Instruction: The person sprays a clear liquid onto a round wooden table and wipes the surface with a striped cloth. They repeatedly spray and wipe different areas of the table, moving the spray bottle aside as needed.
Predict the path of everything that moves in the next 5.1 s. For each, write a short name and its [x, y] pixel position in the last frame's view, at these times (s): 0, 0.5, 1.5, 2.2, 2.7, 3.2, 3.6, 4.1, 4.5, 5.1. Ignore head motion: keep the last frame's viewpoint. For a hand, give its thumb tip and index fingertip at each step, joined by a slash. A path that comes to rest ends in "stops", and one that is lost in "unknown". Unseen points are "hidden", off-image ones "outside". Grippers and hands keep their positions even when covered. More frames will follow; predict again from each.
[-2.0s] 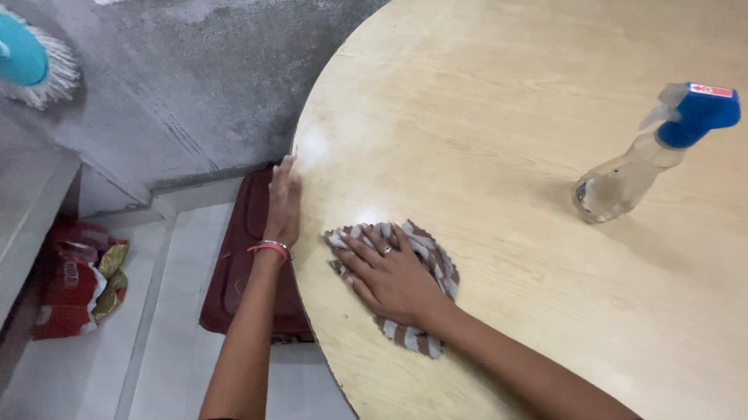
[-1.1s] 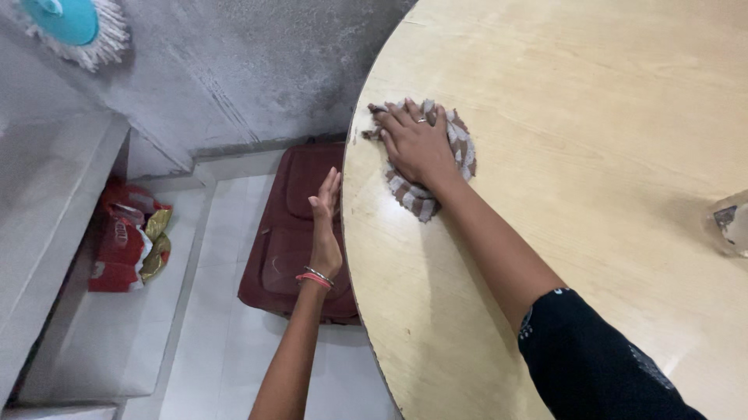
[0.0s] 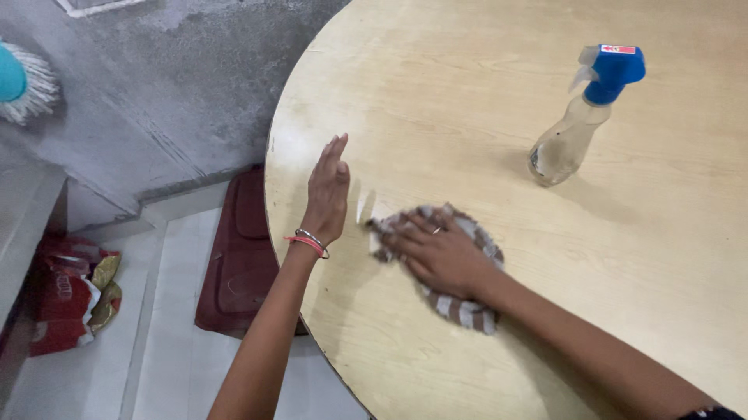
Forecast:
brown and white striped cloth: [444, 264] [502, 253] [498, 228] [492, 328] [433, 279] [585, 197] [668, 222] [468, 286] [481, 192] outside
clear spray bottle with blue nozzle: [581, 120] [581, 120] [581, 120] [584, 116] [464, 93] [314, 154] [316, 163] stops
left hand: [344, 163]/[342, 135] [380, 183]/[361, 153] [420, 167]/[392, 128] [590, 158]/[550, 103] [482, 124]/[446, 94] [348, 168]/[309, 140] [352, 178]/[280, 168] [452, 167]/[437, 133] [487, 136]/[469, 100] [498, 130]/[478, 96]
right hand: [401, 260]/[385, 235] [454, 236]/[449, 203] [460, 215]/[448, 184] [443, 353]/[425, 331] [388, 277]/[376, 256] [550, 171]/[550, 145] [628, 192]/[635, 163] [415, 270]/[412, 240] [436, 175]/[436, 142] outside

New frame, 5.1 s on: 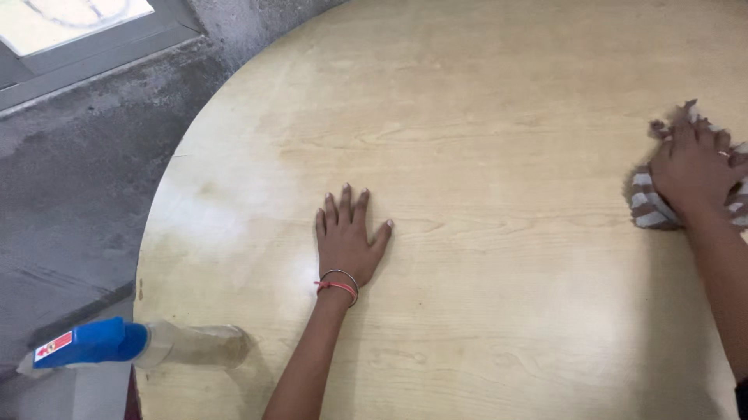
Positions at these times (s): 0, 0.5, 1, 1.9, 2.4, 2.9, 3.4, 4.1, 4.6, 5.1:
brown and white striped cloth: [692, 170] [466, 147] [394, 190] [589, 256] [440, 378] [643, 255] [630, 177] [394, 173] [647, 152] [530, 243]
left hand: [389, 222]/[362, 189] [376, 221]/[354, 191] [366, 219]/[337, 182] [367, 217]/[341, 194] [361, 221]/[340, 199] [360, 219]/[338, 193] [373, 217]/[348, 191] [367, 220]/[339, 192] stops
right hand: [669, 147]/[685, 115] [438, 133]/[441, 106] [361, 179]/[351, 158] [541, 227]/[548, 193] [398, 365]/[382, 327] [617, 219]/[629, 182] [607, 151]/[622, 121] [371, 170]/[350, 146] [617, 124]/[625, 102] [492, 221]/[484, 188]

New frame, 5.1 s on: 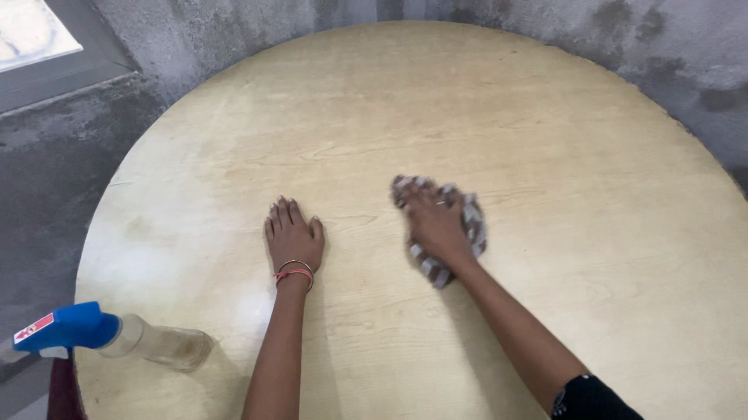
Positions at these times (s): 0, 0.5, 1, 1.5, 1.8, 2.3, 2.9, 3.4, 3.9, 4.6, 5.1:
brown and white striped cloth: [444, 228] [397, 320] [567, 244] [538, 219] [475, 295] [497, 268] [702, 262] [576, 285] [590, 320] [624, 243] [523, 327]
left hand: [315, 219]/[288, 199] [321, 222]/[301, 197] [442, 224]/[428, 191] [434, 219]/[424, 193] [425, 210]/[420, 194] [432, 212]/[423, 194] [435, 210]/[424, 194] [440, 215]/[423, 194] [438, 216]/[422, 193] [439, 218]/[418, 190] [435, 221]/[416, 192]
right hand: [415, 213]/[408, 187] [363, 310]/[350, 282] [543, 216]/[543, 194] [507, 192]/[518, 170] [431, 278]/[429, 245] [464, 248]/[453, 219] [678, 231]/[686, 210] [541, 255]/[547, 226] [558, 291]/[547, 262] [600, 210]/[617, 193] [488, 301]/[479, 269]

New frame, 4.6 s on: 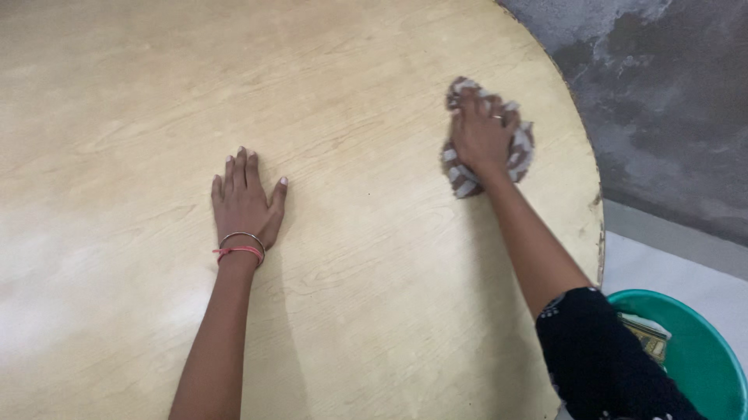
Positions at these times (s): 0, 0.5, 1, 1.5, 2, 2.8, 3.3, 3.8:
brown and white striped cloth: [485, 140] [394, 272] [562, 176] [383, 239] [467, 210] [532, 252] [542, 173] [542, 166]
left hand: [283, 180]/[251, 153] [281, 185]/[250, 155] [286, 180]/[257, 158] [282, 180]/[259, 157] [278, 179]/[257, 156] [371, 178]/[366, 147] [442, 172]/[428, 134] [441, 170]/[427, 136]
right hand: [456, 113]/[469, 87] [352, 259]/[336, 226] [532, 149]/[538, 122] [336, 226]/[334, 191] [433, 191]/[421, 164] [494, 225]/[491, 190] [511, 146]/[512, 121] [511, 140]/[511, 114]

